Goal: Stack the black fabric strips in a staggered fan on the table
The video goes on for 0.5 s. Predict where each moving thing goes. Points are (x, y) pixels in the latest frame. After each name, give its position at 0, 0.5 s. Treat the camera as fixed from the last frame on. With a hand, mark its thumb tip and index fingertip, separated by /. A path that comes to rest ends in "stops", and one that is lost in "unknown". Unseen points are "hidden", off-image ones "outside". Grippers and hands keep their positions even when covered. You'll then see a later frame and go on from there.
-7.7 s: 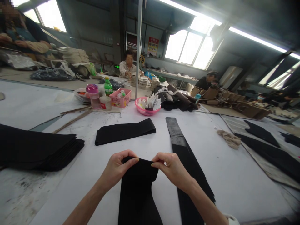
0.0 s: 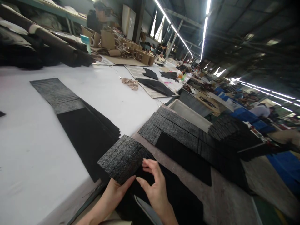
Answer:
stack of black fabric strips with gray glued ends: (148, 178) (136, 177)
left hand: (136, 176)/(137, 169) (127, 179)/(126, 168)
right hand: (140, 178)/(145, 160) (155, 185)/(152, 178)

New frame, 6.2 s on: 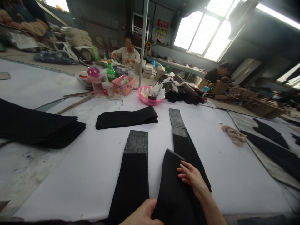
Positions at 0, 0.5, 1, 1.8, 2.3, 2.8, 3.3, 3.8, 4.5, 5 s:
black fabric strip with thin glued edge: (174, 194) (172, 196) (168, 189) (133, 186) (133, 181) (134, 179) (134, 178) (134, 177) stops
right hand: (181, 164)/(181, 162) (177, 171)/(182, 171) (168, 162)/(168, 166) (144, 159)/(147, 163) (145, 156)/(146, 163) (145, 155)/(147, 162) stops

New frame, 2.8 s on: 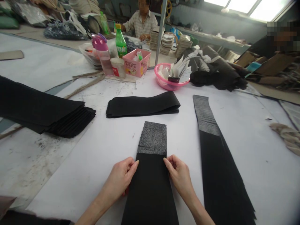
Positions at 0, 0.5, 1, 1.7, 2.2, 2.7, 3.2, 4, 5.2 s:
black fabric strip with thin glued edge: (151, 191) (151, 190) (151, 188) (151, 184) stops
left hand: (140, 162)/(133, 174) (140, 160)/(134, 172) (141, 161)/(133, 173) (142, 162)/(133, 173) (144, 157)/(138, 164) (142, 160)/(140, 161) (142, 159)/(139, 161) (141, 159)/(137, 159) (139, 154)/(136, 159)

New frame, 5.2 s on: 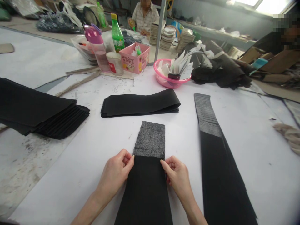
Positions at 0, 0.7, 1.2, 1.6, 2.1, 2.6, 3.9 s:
black fabric strip with thin glued edge: (146, 192) (145, 190) (145, 191) (145, 197) (145, 203) (144, 205) (143, 205)
left hand: (133, 157)/(131, 163) (135, 158)/(131, 162) (134, 157)/(131, 163) (137, 163)/(147, 155) (138, 164)/(149, 156) (134, 164)/(143, 158) (137, 156)/(142, 155)
right hand: (162, 159)/(164, 168) (163, 160)/(164, 168) (163, 161)/(165, 163) (163, 162)/(161, 162) (160, 167)/(154, 159) (162, 163)/(160, 160) (148, 158)/(148, 156)

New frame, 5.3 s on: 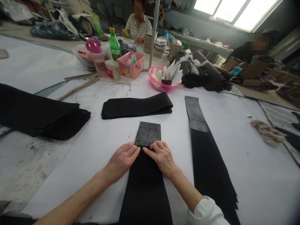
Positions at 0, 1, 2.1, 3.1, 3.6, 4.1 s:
left hand: (136, 153)/(141, 149) (135, 155)/(141, 149) (140, 155)/(148, 149) (144, 155)/(152, 150) (145, 155)/(155, 150) (145, 155)/(155, 150)
right hand: (149, 153)/(143, 148) (148, 152)/(143, 148) (155, 151)/(152, 150) (159, 153)/(154, 150) (164, 152)/(159, 150) (163, 151)/(159, 151)

